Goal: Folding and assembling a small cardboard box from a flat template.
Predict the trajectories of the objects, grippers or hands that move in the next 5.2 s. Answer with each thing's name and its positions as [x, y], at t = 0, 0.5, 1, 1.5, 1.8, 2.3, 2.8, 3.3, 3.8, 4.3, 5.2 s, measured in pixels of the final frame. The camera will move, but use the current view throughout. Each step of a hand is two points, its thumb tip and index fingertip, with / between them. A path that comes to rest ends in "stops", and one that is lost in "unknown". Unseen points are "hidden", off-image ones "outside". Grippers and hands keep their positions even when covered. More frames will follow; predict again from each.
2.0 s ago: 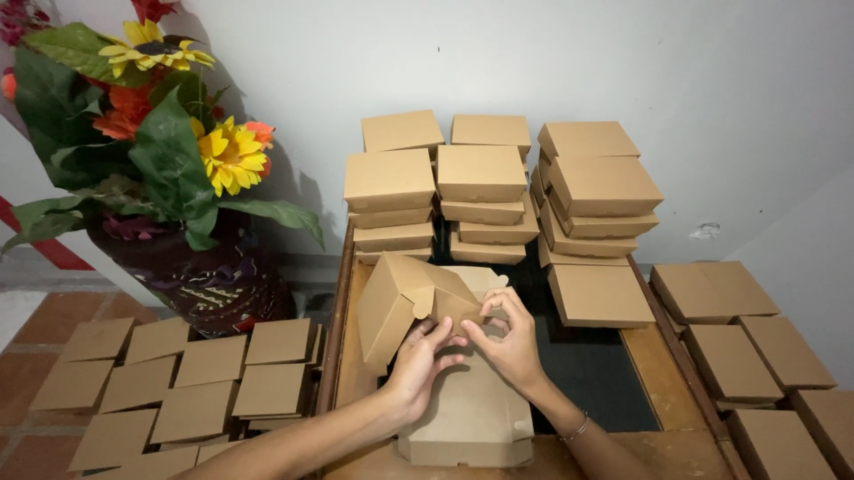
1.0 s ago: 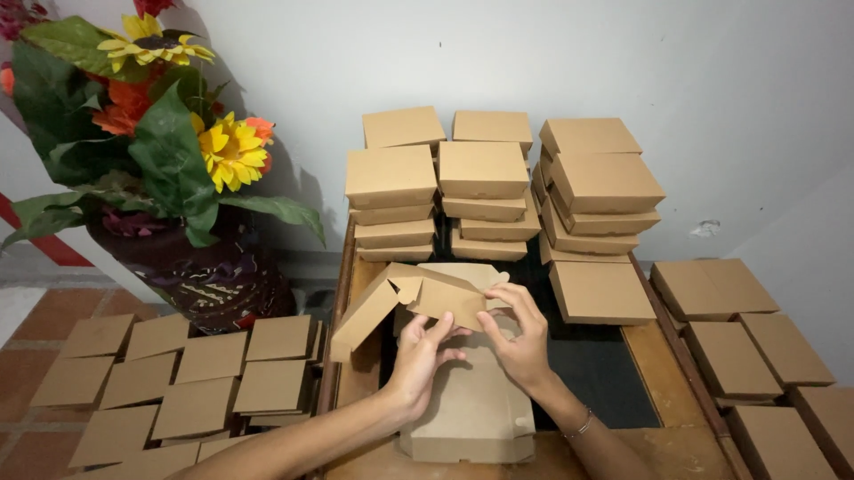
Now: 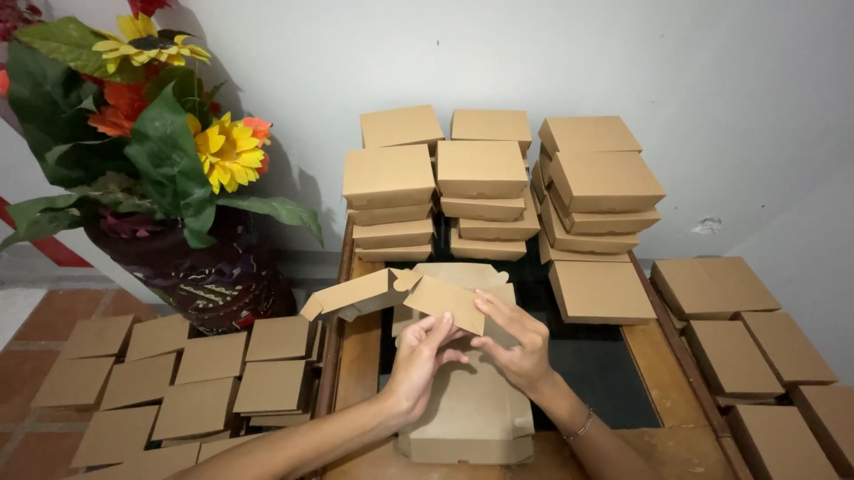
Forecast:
partly folded brown cardboard box: [411, 296] [410, 296] [411, 295] [411, 296] [407, 293] [424, 298] [430, 298] [428, 299] [423, 289] [416, 290] [425, 314]
left hand: [453, 315]/[465, 331] [454, 318]/[468, 332] [454, 319]/[465, 334] [454, 318]/[469, 325] [458, 321]/[474, 327] [509, 416]/[500, 337] [480, 391]/[501, 339] [484, 368]/[494, 355] [476, 359]/[492, 340] [467, 338]/[477, 327] [459, 326]/[466, 307]
right hand: [468, 343]/[478, 301] [467, 344]/[475, 305] [467, 343]/[471, 312] [466, 342]/[469, 312] [471, 335]/[472, 305] [509, 292]/[502, 277] [523, 284]/[524, 303] [516, 300]/[511, 305] [493, 319]/[501, 295] [496, 321]/[501, 310] [481, 322]/[483, 303]

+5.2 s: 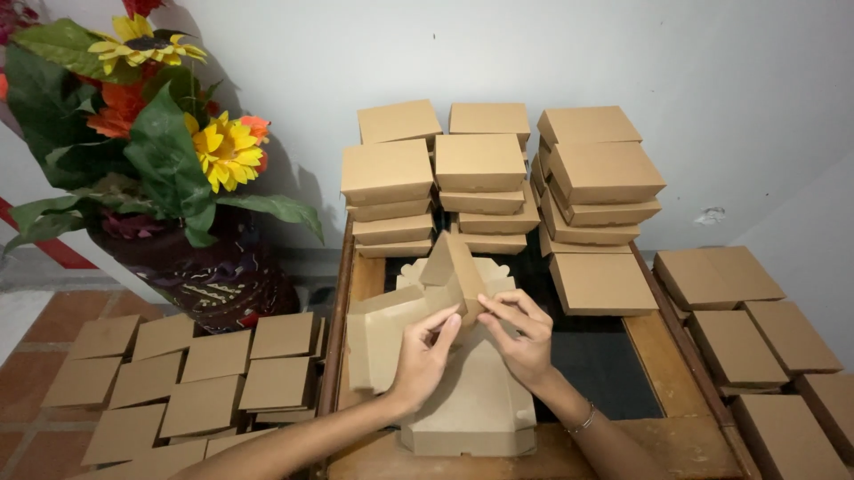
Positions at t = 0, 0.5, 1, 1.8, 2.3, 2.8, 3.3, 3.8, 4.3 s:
left hand: [458, 318]/[465, 299] [467, 323]/[472, 342] [470, 329]/[480, 324] [467, 329]/[483, 321] [466, 328]/[471, 350] [458, 322]/[463, 348] [458, 318]/[462, 322] [465, 326]/[472, 318] [462, 322]/[472, 317]
right hand: [480, 314]/[482, 295] [472, 314]/[481, 305] [468, 318]/[474, 296] [464, 321]/[469, 300] [464, 320]/[472, 319] [468, 315]/[468, 319] [466, 317]/[473, 321] stops

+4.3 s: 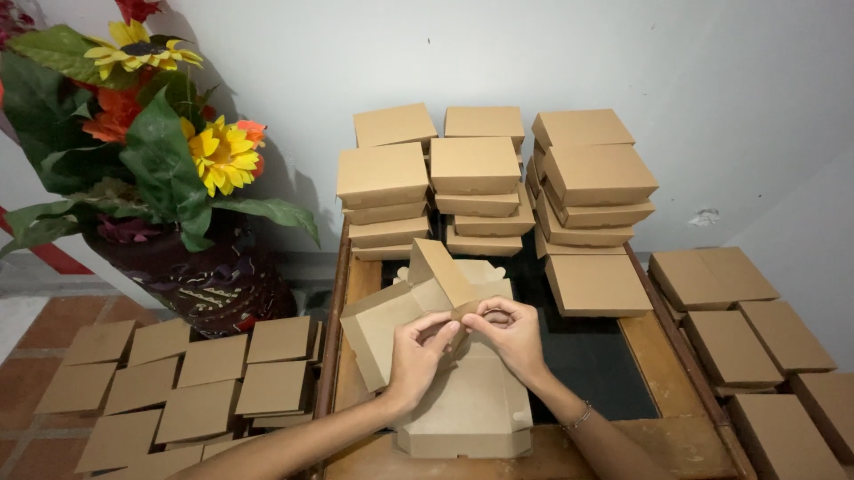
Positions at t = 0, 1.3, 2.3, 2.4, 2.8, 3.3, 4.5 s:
left hand: [459, 323]/[468, 318] [454, 320]/[463, 317] [456, 319]/[463, 316] [456, 318]/[463, 320] [456, 319]/[464, 325] [468, 327]/[479, 323] [460, 333]/[455, 357]

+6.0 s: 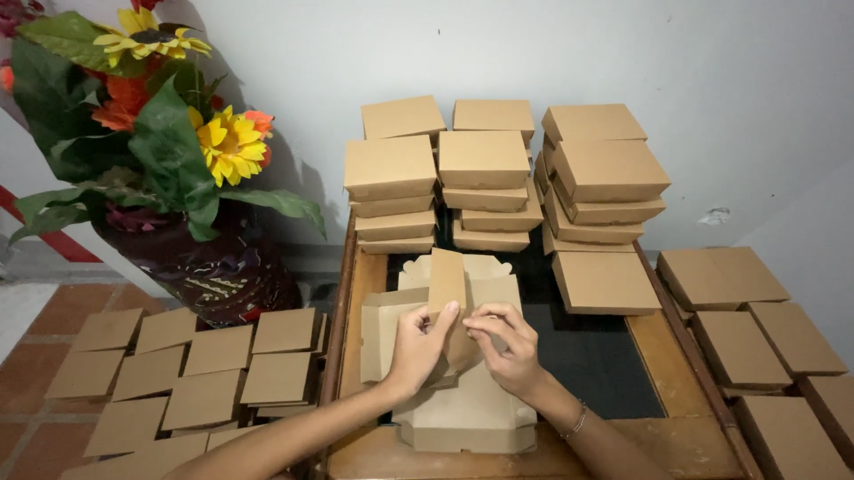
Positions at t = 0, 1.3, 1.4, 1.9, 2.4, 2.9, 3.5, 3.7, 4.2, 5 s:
partly folded brown cardboard box: [430, 305] [434, 278] [430, 278] [429, 282] [428, 284] [424, 283] [425, 280] [424, 280] [424, 286] [427, 289]
left hand: [455, 304]/[434, 336] [471, 319]/[475, 329] [472, 316]/[478, 325] [469, 322]/[443, 349] [465, 319]/[472, 319] [465, 317]/[471, 307] [465, 316]/[472, 313] [465, 317]/[473, 312] [467, 318]/[473, 324] [467, 322]/[473, 305]
right hand: [471, 325]/[466, 321] [475, 307]/[484, 300] [472, 309]/[479, 299] [471, 312]/[479, 308] [471, 312]/[480, 306] [467, 314]/[480, 307] [471, 312]/[487, 309] [471, 311]/[487, 310] [480, 303]/[484, 296] [482, 308]/[487, 286]

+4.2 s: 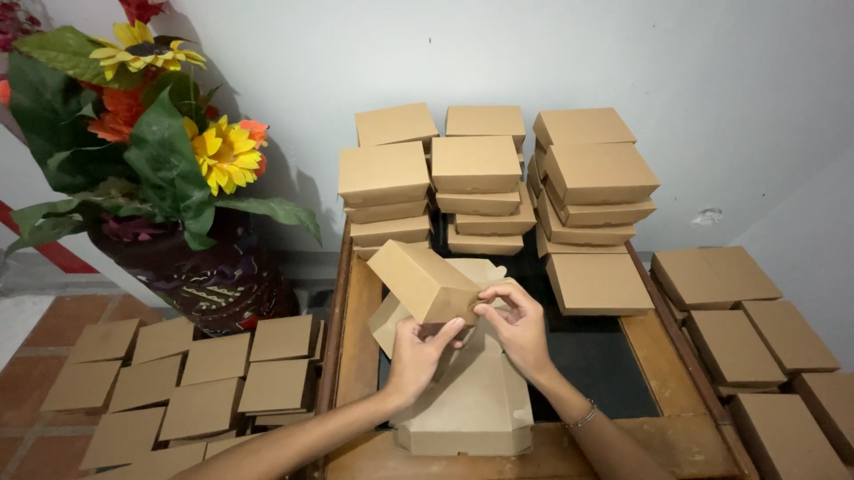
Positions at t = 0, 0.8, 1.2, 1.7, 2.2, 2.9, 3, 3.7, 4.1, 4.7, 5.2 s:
partly folded brown cardboard box: [420, 289] [422, 293] [419, 297] [421, 299] [423, 295] [432, 292] [432, 294] [424, 300] [423, 307] [448, 318] [449, 308]
left hand: [463, 321]/[469, 326] [463, 324]/[468, 307] [466, 330]/[468, 309] [466, 335]/[461, 300] [464, 332]/[471, 317] [455, 326]/[440, 363] [458, 327]/[430, 366] [467, 332]/[466, 329] [473, 346]/[477, 326] [472, 373]/[482, 372] [457, 358]/[470, 351]
right hand: [476, 306]/[480, 299] [478, 311]/[482, 288] [476, 313]/[482, 292] [485, 312]/[482, 290] [472, 326]/[480, 305] [468, 328]/[480, 305] [474, 322]/[481, 305] [467, 330]/[477, 314] [477, 329]/[481, 318] [512, 336]/[501, 308] [526, 363]/[509, 294]

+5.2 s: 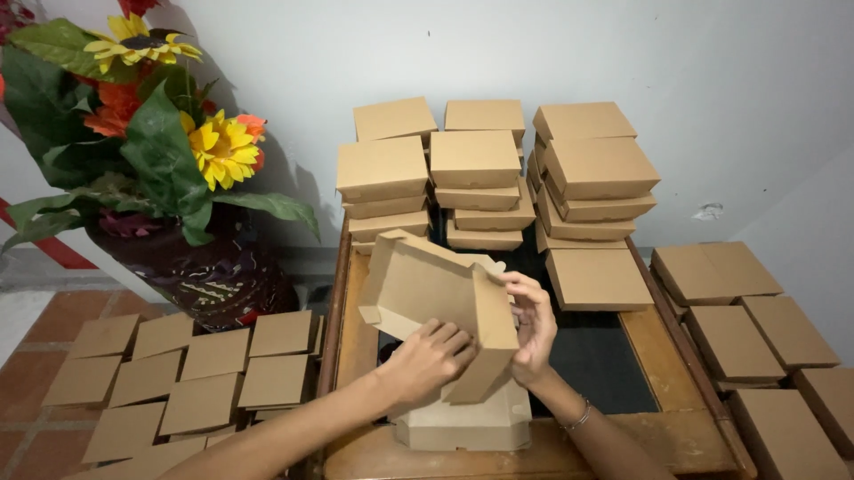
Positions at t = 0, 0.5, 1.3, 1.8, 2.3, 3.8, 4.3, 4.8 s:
partly folded brown cardboard box: [447, 304] [444, 282] [449, 301] [421, 313] [398, 310] [421, 305] [422, 299] [426, 297]
left hand: [455, 354]/[468, 347] [432, 322]/[436, 319] [422, 334]/[443, 305] [464, 332]/[444, 307] [422, 348]/[422, 337] [449, 321]/[449, 309] [449, 320]/[451, 312] [449, 316]/[446, 297]
right hand: [523, 359]/[508, 289] [493, 338]/[531, 264] [458, 348]/[529, 292] [437, 371]/[456, 307] [471, 314]/[472, 292] [463, 310]/[475, 316] [466, 305]/[477, 305] [469, 303]/[481, 303]

